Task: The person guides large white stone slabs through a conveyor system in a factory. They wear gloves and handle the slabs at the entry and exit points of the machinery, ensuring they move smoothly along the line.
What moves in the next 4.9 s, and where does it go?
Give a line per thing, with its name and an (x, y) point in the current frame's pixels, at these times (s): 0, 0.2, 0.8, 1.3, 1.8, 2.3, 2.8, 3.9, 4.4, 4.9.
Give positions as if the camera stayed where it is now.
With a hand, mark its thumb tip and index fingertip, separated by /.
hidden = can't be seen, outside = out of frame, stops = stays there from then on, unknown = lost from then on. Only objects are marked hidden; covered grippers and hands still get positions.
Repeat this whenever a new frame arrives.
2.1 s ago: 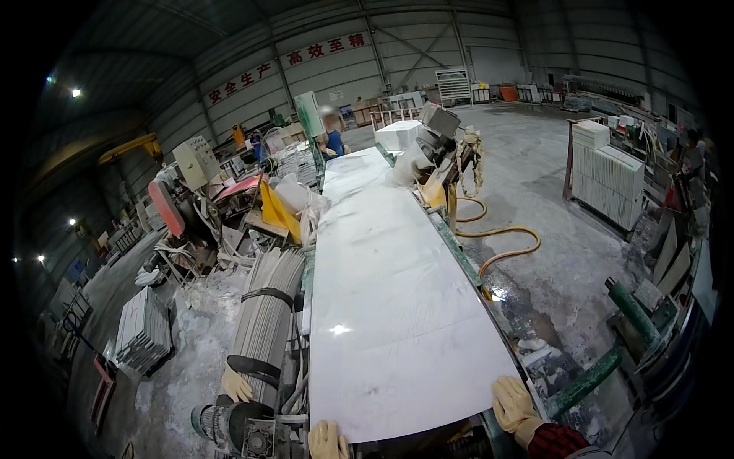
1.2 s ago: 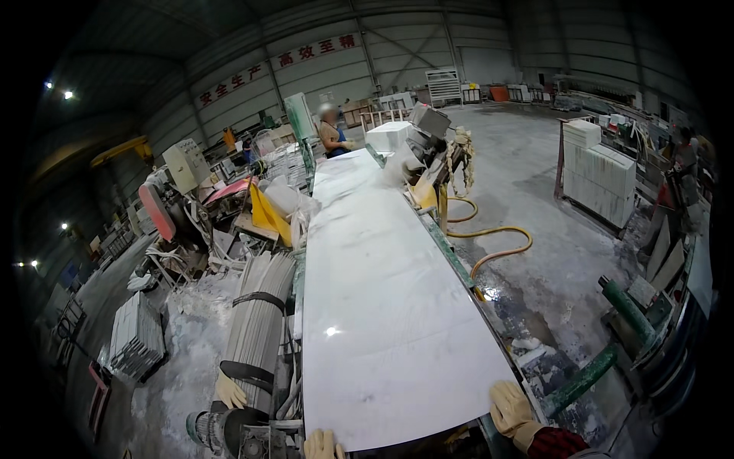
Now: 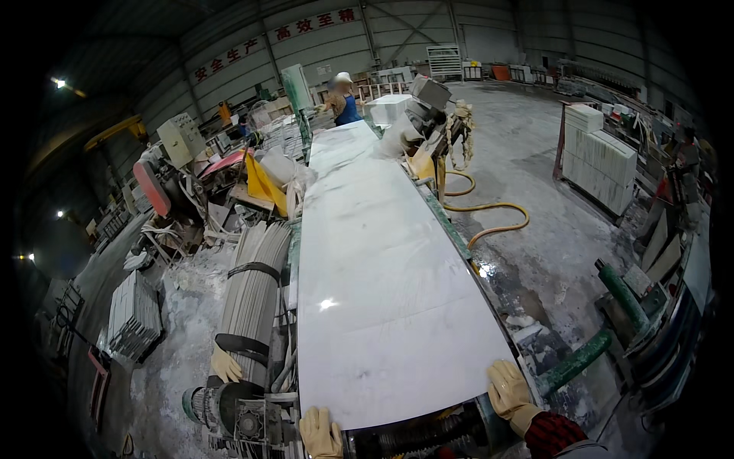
white marble slab: (401, 361) (403, 362) (403, 365) (404, 366) (408, 367) (404, 366) (399, 373) (458, 420) (608, 350) (647, 376)
left hand: (337, 426)/(326, 411) (338, 427)/(328, 414) (334, 427)/(323, 412) (336, 428)/(324, 413) (340, 429)/(329, 415) (336, 444)/(321, 433) (353, 449)/(345, 434) (390, 420)/(370, 415) (535, 367)/(520, 377) (625, 358)/(619, 369)
right hand: (494, 384)/(493, 372) (494, 384)/(494, 372) (495, 386)/(495, 376) (496, 389)/(496, 377) (497, 391)/(498, 378) (436, 442)/(422, 437) (421, 406)/(416, 404) outside (617, 398)/(610, 396) (666, 385)/(661, 386)

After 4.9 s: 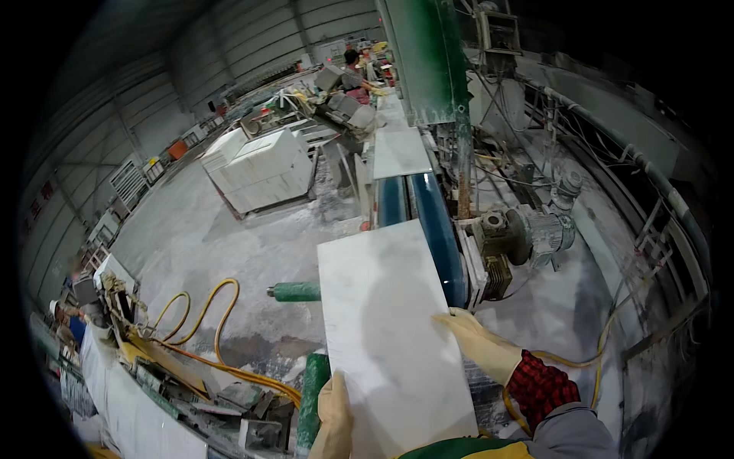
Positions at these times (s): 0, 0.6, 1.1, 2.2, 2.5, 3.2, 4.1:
white marble slab: (392, 344) (411, 273) (411, 240) (412, 217) (410, 214) (407, 213) (408, 225)
left hand: (335, 373)/(348, 376) (374, 310)/(368, 307) (376, 312)/(379, 325) (379, 289)/(388, 298) (378, 284)/(388, 293) (384, 275)/(394, 288) outside
right hand: (435, 317)/(432, 318) (456, 281)/(450, 277) (460, 310)/(461, 318) (455, 287)/(441, 300) (457, 279)/(440, 294) (452, 264)/(443, 278) (389, 365)/(387, 380)

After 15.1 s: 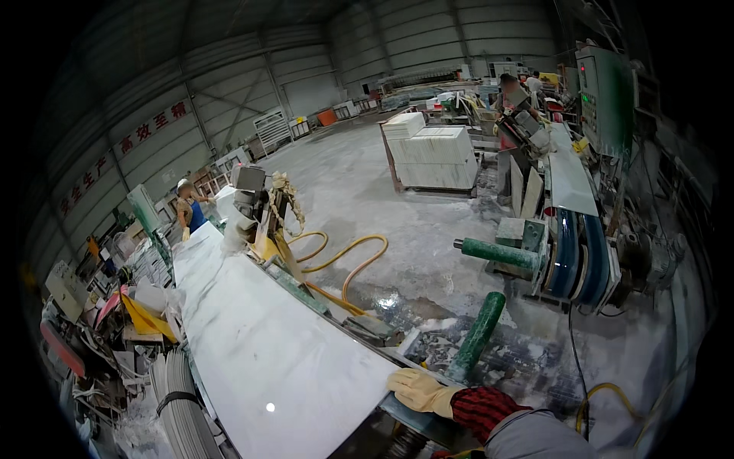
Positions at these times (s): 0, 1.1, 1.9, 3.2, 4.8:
white marble slab: (310, 396) (305, 413) (305, 416) (314, 395) (321, 398)
right hand: (399, 395)/(392, 388) (402, 397)/(395, 387) (411, 396)/(400, 382) (408, 403)/(398, 389) (412, 406)/(403, 394)

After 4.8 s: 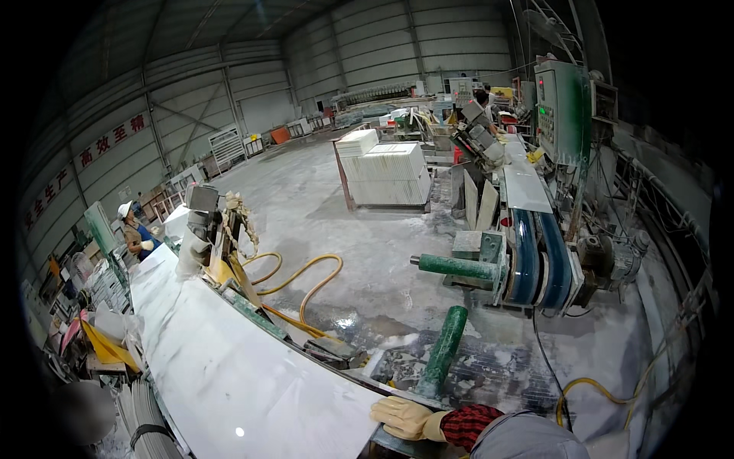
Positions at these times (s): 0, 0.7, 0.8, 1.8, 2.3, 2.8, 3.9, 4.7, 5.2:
white marble slab: (292, 425) (294, 425) (294, 426) (299, 447) (299, 455) (258, 456) outside outside outside
right hand: (387, 426)/(376, 414) (390, 427)/(377, 415) (390, 427)/(378, 415) (397, 428)/(385, 418) (401, 421)/(390, 411) outside (369, 456)/outside outside outside

